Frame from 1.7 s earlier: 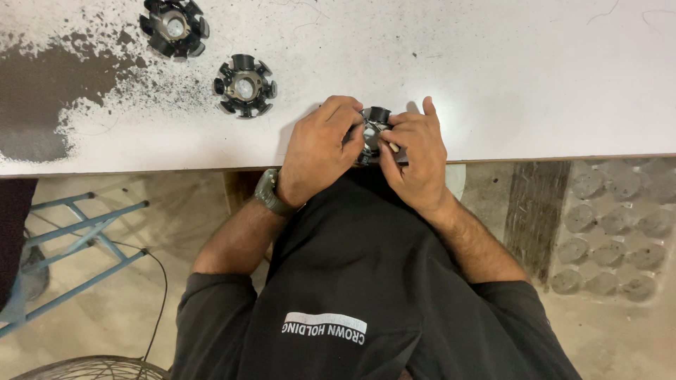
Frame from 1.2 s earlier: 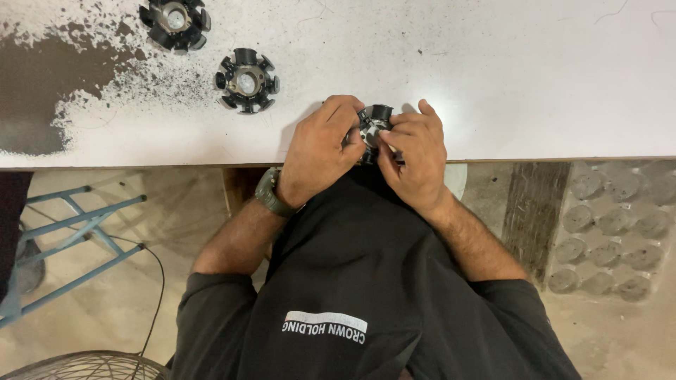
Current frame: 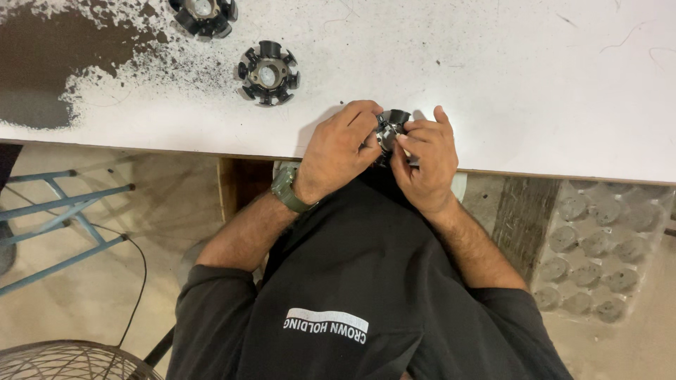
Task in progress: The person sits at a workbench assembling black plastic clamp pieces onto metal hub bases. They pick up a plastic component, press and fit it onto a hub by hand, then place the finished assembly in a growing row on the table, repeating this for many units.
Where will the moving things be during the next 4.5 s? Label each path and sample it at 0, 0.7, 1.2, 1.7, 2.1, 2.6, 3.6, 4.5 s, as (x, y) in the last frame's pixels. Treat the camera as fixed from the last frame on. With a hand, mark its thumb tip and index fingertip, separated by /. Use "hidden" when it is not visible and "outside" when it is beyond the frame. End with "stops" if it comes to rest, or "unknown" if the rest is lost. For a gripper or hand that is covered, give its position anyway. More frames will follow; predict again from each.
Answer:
metal hub with black plastic clamps: (389, 137) (477, 94) (490, 85) stops
metal hub with black plastic clamps: (267, 74) (312, 91) (363, 132) (364, 133) (365, 133) (364, 134) (369, 135) (371, 138)
small blade tool with cream grip: (407, 153) (493, 97) (393, 152) (392, 153) (394, 151) (392, 159) hidden hidden
left hand: (371, 134)/(373, 124) (335, 120)/(309, 46) (366, 140)/(363, 123) (363, 142)/(362, 131) (368, 137)/(362, 134) (364, 136)/(359, 133) (360, 130)/(358, 126) (359, 133)/(357, 128)
right hand: (396, 139)/(401, 140) (484, 99)/(491, 94) (386, 148)/(393, 140) (384, 146)/(388, 138) (385, 147)/(390, 137) (382, 147)/(383, 141) (384, 152)/(391, 146) (390, 148)/(397, 141)

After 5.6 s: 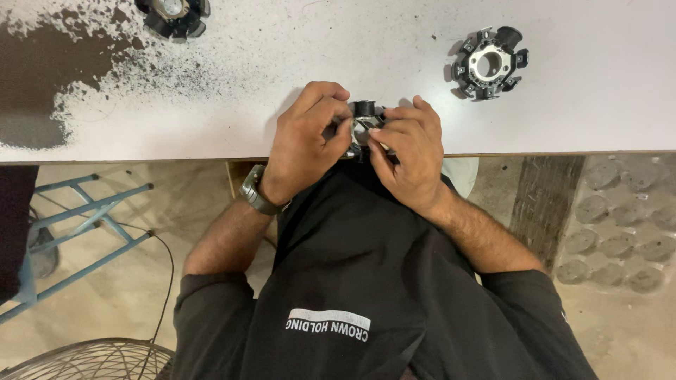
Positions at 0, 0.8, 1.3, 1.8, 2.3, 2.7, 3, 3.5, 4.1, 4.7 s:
metal hub with black plastic clamps: (364, 131) (365, 128) (457, 96) (518, 67) stops
metal hub with black plastic clamps: (172, 9) (172, 9) (172, 7) (335, 101) (374, 122) (376, 122) (372, 123) (372, 122) (367, 122) (365, 122)
small blade tool with cream grip: hidden hidden (481, 104) (477, 109) (418, 126) (409, 143) (405, 143) (400, 138) (399, 134) (395, 133)
left hand: (348, 122)/(346, 117) (344, 128)/(341, 122) (225, 16)/outside (357, 139)/(337, 54) (362, 133)/(356, 124) (382, 134)/(384, 112) (376, 130)/(371, 116) (370, 131)/(370, 122) (367, 121)/(364, 124) (365, 121)/(356, 121)
right hand: (371, 138)/(376, 133) (372, 134)/(372, 130) (468, 101)/(475, 98) (476, 117)/(492, 112) (406, 122)/(414, 114) (401, 139)/(410, 127) (396, 139)/(401, 128) (392, 132)/(396, 123) stops

